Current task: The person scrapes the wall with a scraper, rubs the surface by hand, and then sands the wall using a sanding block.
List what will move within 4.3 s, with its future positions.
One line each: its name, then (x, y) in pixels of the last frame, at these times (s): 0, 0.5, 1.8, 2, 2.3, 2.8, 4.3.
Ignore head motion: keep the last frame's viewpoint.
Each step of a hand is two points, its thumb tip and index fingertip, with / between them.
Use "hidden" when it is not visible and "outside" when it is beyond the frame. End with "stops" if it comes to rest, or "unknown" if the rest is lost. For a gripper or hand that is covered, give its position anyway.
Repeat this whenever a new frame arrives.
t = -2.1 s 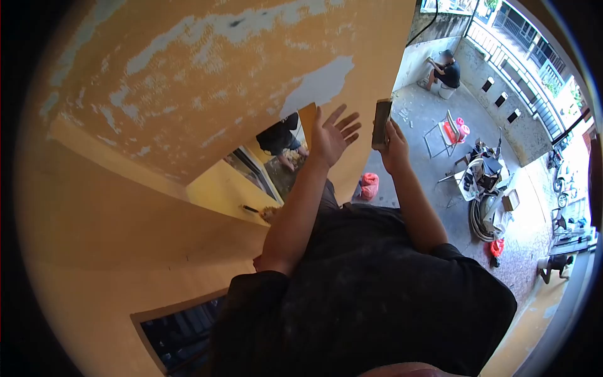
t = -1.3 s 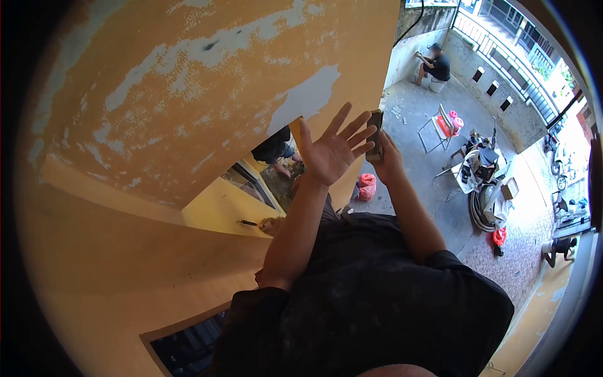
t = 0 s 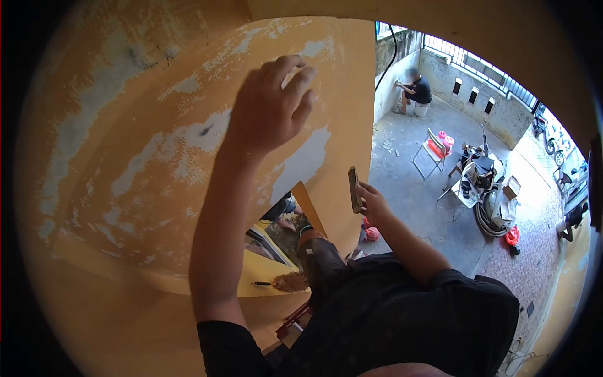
dark rectangular sanding block: (355, 189) (348, 198) (356, 204) stops
left hand: (308, 94)/(307, 67) (258, 68)/(259, 55) (259, 75)/(256, 67) (278, 95)/(274, 81) (309, 182)/(302, 169) (321, 220)/(323, 217) (330, 222)/(333, 218)
right hand: (358, 187)/(356, 184) (351, 195)/(348, 194) (359, 200)/(356, 198) stops

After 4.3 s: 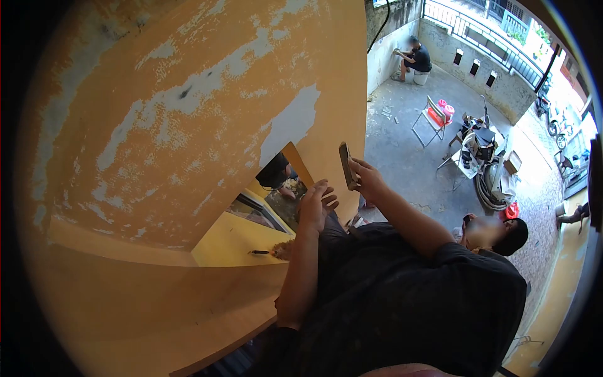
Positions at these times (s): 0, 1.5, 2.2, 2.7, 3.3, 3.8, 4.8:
dark rectangular sanding block: (348, 166) (335, 181) (342, 177) (340, 175) (339, 172) (336, 172) (328, 176)
left hand: (322, 184)/(326, 181) (286, 279)/(275, 277) (288, 269)/(278, 269) (291, 266)/(282, 264) stops
right hand: (351, 161)/(347, 160) (337, 182)/(331, 181) (346, 170)/(336, 175) unknown

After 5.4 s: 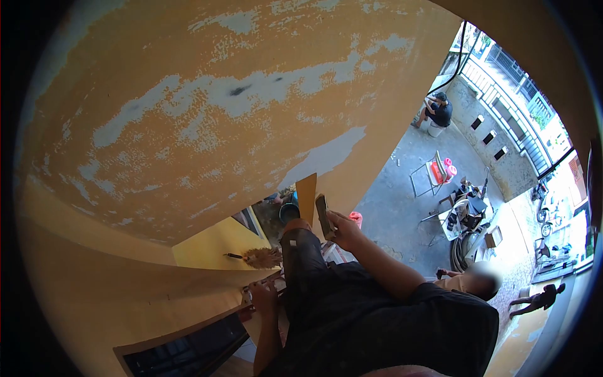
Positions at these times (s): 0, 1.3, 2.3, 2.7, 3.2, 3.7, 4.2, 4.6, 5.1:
dark rectangular sanding block: (324, 217) (334, 224) (324, 229) (322, 226) (346, 207) (444, 86) (424, 49) (432, 31) (427, 43)
left hand: (268, 284)/(260, 284) (269, 284)/(263, 286) (268, 283)/(261, 286) (268, 282)/(262, 285) (270, 284)/(263, 285) (390, 128)/(403, 108) (407, 34)/(400, 29) stops
right hand: (330, 212)/(323, 212) (342, 221)/(335, 219) (330, 224)/(324, 223) (328, 222)/(321, 222) (348, 212)/(341, 205) (441, 92)/(451, 79) (417, 53)/(431, 46) (425, 37)/(437, 32) (421, 44)/(436, 39)

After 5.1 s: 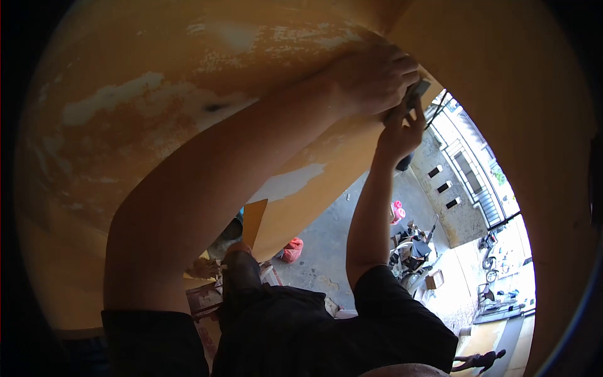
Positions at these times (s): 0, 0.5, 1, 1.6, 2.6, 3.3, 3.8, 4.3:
dark rectangular sanding block: (408, 101) (413, 97) (412, 95) (386, 133) (271, 234) (278, 231) (252, 244) (220, 258)
left hand: (392, 91)/(386, 80) (393, 91)/(386, 81) (391, 91)/(387, 82) (384, 84)/(386, 75) (191, 285)/(185, 278) (187, 322)/(169, 320) (188, 327)/(168, 323) (185, 331)/(169, 331)
right hand: (401, 101)/(418, 98) (404, 100)/(420, 99) (403, 97)/(416, 95) (380, 136)/(396, 129) (277, 233)/(276, 224) (284, 229)/(272, 226) (255, 235)/(245, 239) (220, 249)/(214, 253)

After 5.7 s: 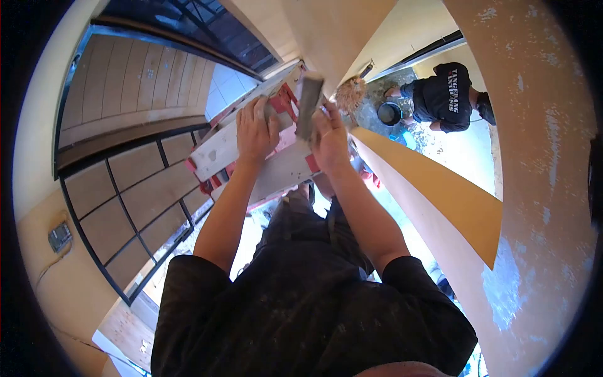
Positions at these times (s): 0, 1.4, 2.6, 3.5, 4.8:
dark rectangular sanding block: (308, 107) (368, 164) (451, 343) (473, 376) (478, 374)
left hand: (273, 117)/(265, 97) (272, 112)/(265, 106) (298, 117)/(285, 108) unknown
right hand: (314, 114)/(314, 102) (368, 200)/(386, 165) (446, 351)/(455, 345) outside (477, 375)/outside

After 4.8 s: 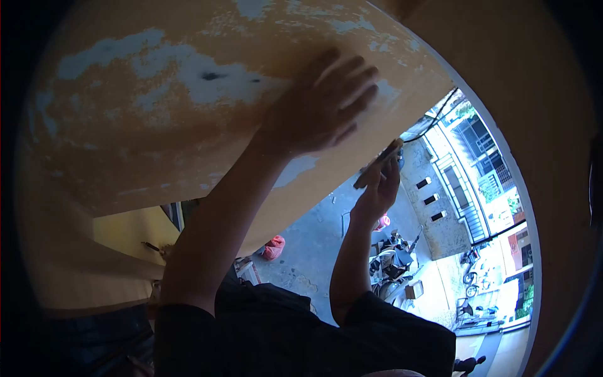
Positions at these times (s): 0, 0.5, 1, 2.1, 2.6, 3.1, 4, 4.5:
dark rectangular sanding block: (378, 164) (390, 118) (409, 100) (413, 89) (416, 86) (409, 90) (402, 103) (410, 101)
left hand: (347, 115)/(371, 89) (347, 117)/(371, 84) (351, 113)/(369, 81) (354, 102)/(373, 71) (351, 104)/(369, 73) (339, 114)/(356, 83) (343, 114)/(360, 82) (350, 106)/(367, 72)
right hand: (375, 167)/(391, 156) (381, 124)/(400, 116) (404, 106)/(419, 102) (401, 93)/(418, 89) (402, 89)/(419, 86) (400, 92)/(417, 91) (395, 99)/(412, 94) (404, 101)/(420, 95)

